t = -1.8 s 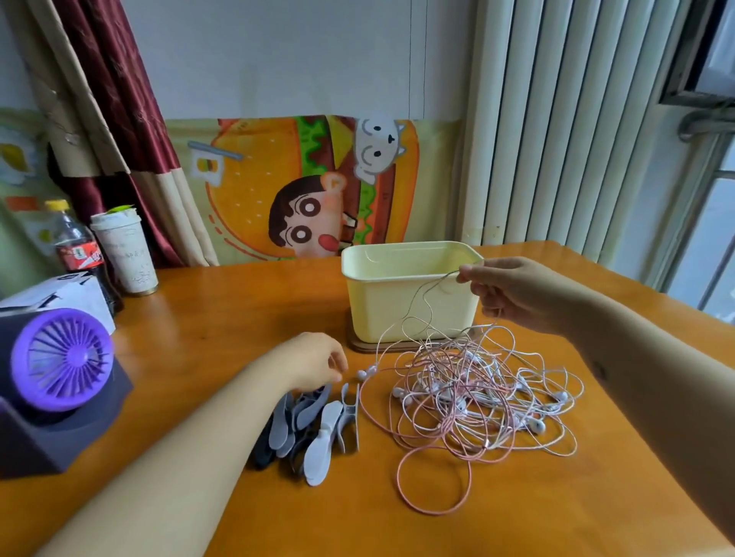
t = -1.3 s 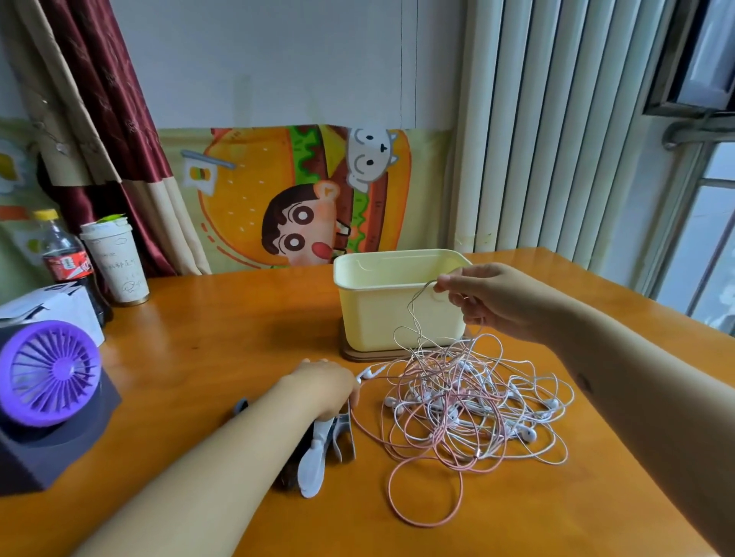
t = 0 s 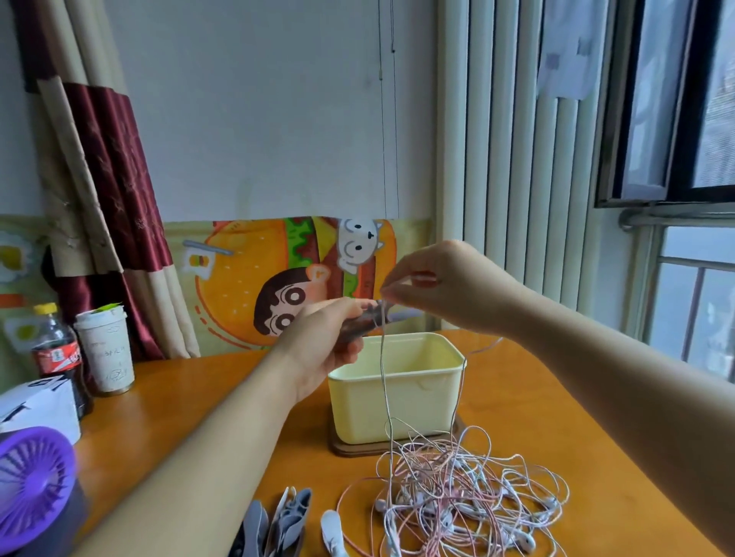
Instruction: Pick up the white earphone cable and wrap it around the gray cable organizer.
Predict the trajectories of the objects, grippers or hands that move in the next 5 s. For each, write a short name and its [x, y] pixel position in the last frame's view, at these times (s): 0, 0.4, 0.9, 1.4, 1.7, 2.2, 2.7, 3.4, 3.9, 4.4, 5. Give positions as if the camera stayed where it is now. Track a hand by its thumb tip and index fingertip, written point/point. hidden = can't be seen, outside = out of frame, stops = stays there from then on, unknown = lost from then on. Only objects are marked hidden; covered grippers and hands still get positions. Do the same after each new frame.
white earphone cable: [385, 385] [390, 380] [405, 348] [422, 374] [419, 411] [377, 376] [374, 371] [378, 362] [378, 364] [377, 370] [382, 376]
gray cable organizer: [373, 318] [398, 321] [412, 362] [422, 433] [426, 447] [359, 359] [357, 360] [362, 353] [366, 357] [371, 358] [377, 358]
left hand: [361, 307]/[381, 310] [391, 317]/[399, 315] [416, 364]/[416, 357] [426, 436]/[424, 424] [427, 447]/[426, 440] [362, 362]/[366, 365] [354, 359]/[363, 359] [357, 354]/[370, 354] [370, 357]/[382, 360] [371, 356]/[383, 359] [381, 360]/[391, 361]
right hand: [384, 284]/[376, 289] [392, 287]/[388, 290] [401, 226]/[398, 229] [436, 209]/[433, 212] [444, 247]/[443, 255] [415, 338]/[411, 338] [365, 381]/[367, 379] [369, 366]/[373, 359] [370, 365]/[370, 362] [383, 366]/[379, 367] [385, 379]/[387, 381]

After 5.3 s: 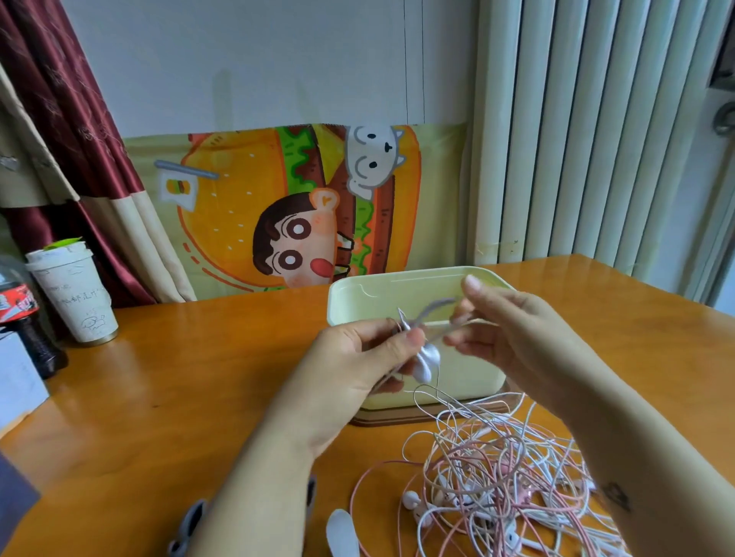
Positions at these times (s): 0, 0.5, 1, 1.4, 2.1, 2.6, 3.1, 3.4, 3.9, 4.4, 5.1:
white earphone cable: [424, 358] [428, 420] [425, 391] [378, 322] [408, 312] [399, 332] [395, 316] [366, 297] [419, 349] [463, 361] [385, 299]
gray cable organizer: [418, 330] [445, 391] [432, 360] [370, 303] [399, 303] [387, 331] [376, 317] [354, 304] [403, 345] [442, 345] [368, 299]
left hand: [428, 334]/[441, 349] [441, 401]/[460, 401] [433, 378]/[431, 319] [364, 296]/[383, 301] [380, 287]/[400, 290] [385, 316]/[394, 307] [372, 312]/[393, 299] [355, 300]/[374, 292] [415, 341]/[423, 332] [452, 361]/[457, 335] [378, 298]/[393, 287]
right hand: [465, 283]/[450, 312] [425, 351]/[396, 372] [419, 384]/[417, 372] [394, 333]/[404, 297] [393, 332]/[405, 313] [399, 346]/[392, 324] [412, 325]/[405, 328] [387, 357]/[372, 364] [425, 321]/[426, 328] [446, 305]/[465, 335] [392, 349]/[381, 365]

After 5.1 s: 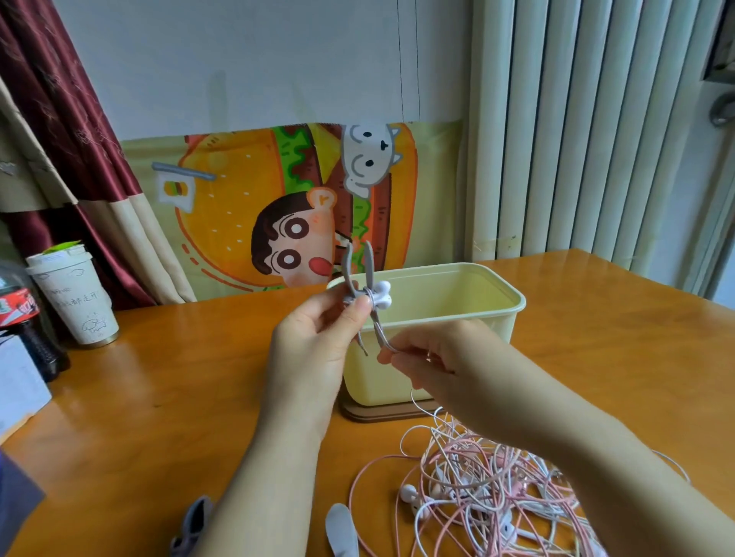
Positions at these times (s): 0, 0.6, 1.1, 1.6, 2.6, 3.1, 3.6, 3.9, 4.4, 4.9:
white earphone cable: [378, 297] [436, 354] [411, 294] [381, 311] [366, 278] [424, 333] [435, 378] [378, 285] [341, 284] [420, 376]
gray cable organizer: [362, 297] [420, 349] [396, 300] [369, 309] [357, 285] [412, 328] [425, 371] [367, 293] [334, 290] [413, 370]
left hand: [371, 297]/[386, 286] [434, 362]/[429, 334] [407, 317]/[410, 290] [374, 315]/[376, 299] [357, 293]/[365, 265] [412, 336]/[414, 314] [428, 382]/[433, 348] [372, 297]/[382, 271] [338, 294]/[352, 275] [410, 378]/[416, 343]
right hand: [385, 347]/[376, 362] [441, 290]/[444, 301] [399, 318]/[409, 359] [391, 342]/[389, 358] [388, 339]/[378, 357] [440, 320]/[440, 328] [449, 306]/[441, 307] [393, 332]/[390, 348] [399, 361]/[404, 388] [453, 282]/[456, 319]

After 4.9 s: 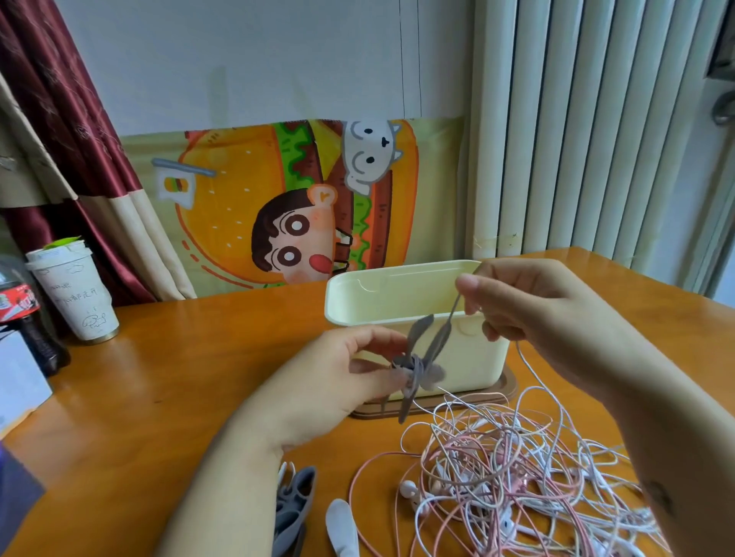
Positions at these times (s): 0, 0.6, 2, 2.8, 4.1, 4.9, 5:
white earphone cable: [421, 371] [357, 273] [390, 309] [363, 278] [361, 282] [459, 367] [452, 335]
gray cable organizer: [415, 365] [352, 283] [381, 307] [355, 283] [352, 287] [446, 359] [439, 335]
left hand: [411, 374]/[417, 339] [355, 289]/[369, 253] [378, 314]/[384, 289] [354, 290]/[370, 266] [356, 290]/[376, 270] [441, 376]/[454, 341] [429, 354]/[445, 317]
right hand: [455, 277]/[458, 315] [413, 308]/[411, 366] [424, 291]/[416, 320] [394, 332]/[384, 353] [398, 338]/[385, 353] [461, 269]/[467, 311] [429, 291]/[444, 332]

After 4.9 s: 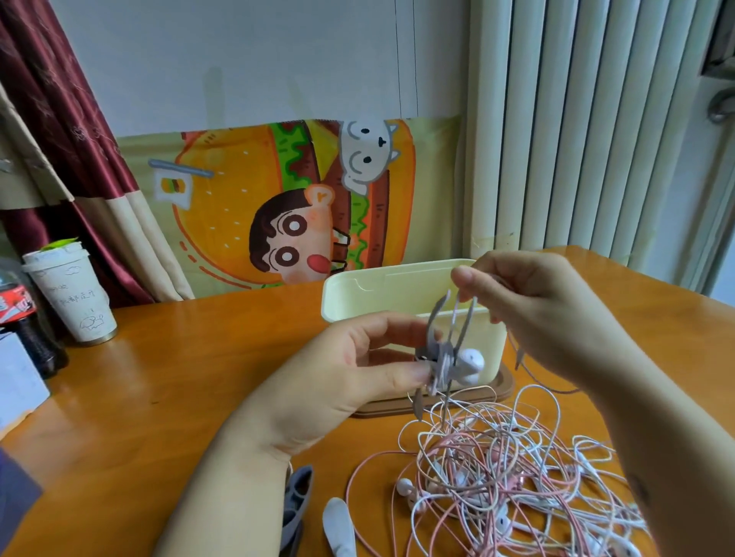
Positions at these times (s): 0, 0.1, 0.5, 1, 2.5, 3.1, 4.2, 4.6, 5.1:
white earphone cable: [452, 365] [445, 333] [360, 293] [437, 362] [415, 365] [440, 370] [351, 273] [303, 262] [370, 307]
gray cable organizer: [440, 357] [432, 333] [352, 295] [430, 355] [414, 354] [432, 363] [349, 284] [303, 269] [363, 311]
left hand: [434, 374]/[448, 340] [422, 352]/[438, 316] [361, 300]/[362, 280] [424, 366]/[434, 332] [403, 359]/[422, 339] [421, 371]/[436, 340] [344, 287]/[367, 258] [299, 278]/[311, 255] [371, 308]/[369, 296]
right hand: [454, 268]/[460, 309] [422, 290]/[438, 330] [390, 343]/[379, 365] [440, 284]/[453, 302] [446, 293]/[440, 303] [442, 282]/[439, 295] [371, 348]/[359, 335] [400, 330]/[379, 349] [401, 328]/[394, 352]

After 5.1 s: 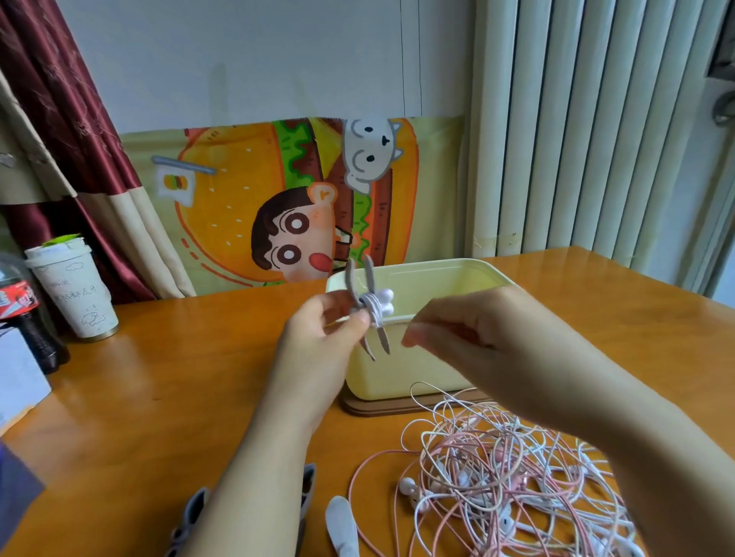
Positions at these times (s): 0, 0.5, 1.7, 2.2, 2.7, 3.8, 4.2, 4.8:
white earphone cable: [376, 306] [449, 372] [392, 311] [408, 308] [404, 310] [420, 334] [413, 330] [407, 325]
gray cable organizer: [367, 309] [442, 367] [382, 314] [407, 310] [400, 309] [409, 344] [408, 345] [412, 340]
left hand: [376, 306]/[374, 295] [435, 374]/[445, 343] [396, 299]/[377, 284] [429, 322]/[419, 287] [422, 313]/[419, 288] [440, 346]/[447, 309] [445, 336]/[445, 316] [446, 339]/[436, 288]
right hand: [407, 326]/[400, 351] [463, 265]/[456, 305] [399, 326]/[397, 348] [426, 302]/[429, 307] [421, 302]/[420, 303] [425, 319]/[410, 326] [412, 320]/[403, 324] [411, 315]/[410, 305]

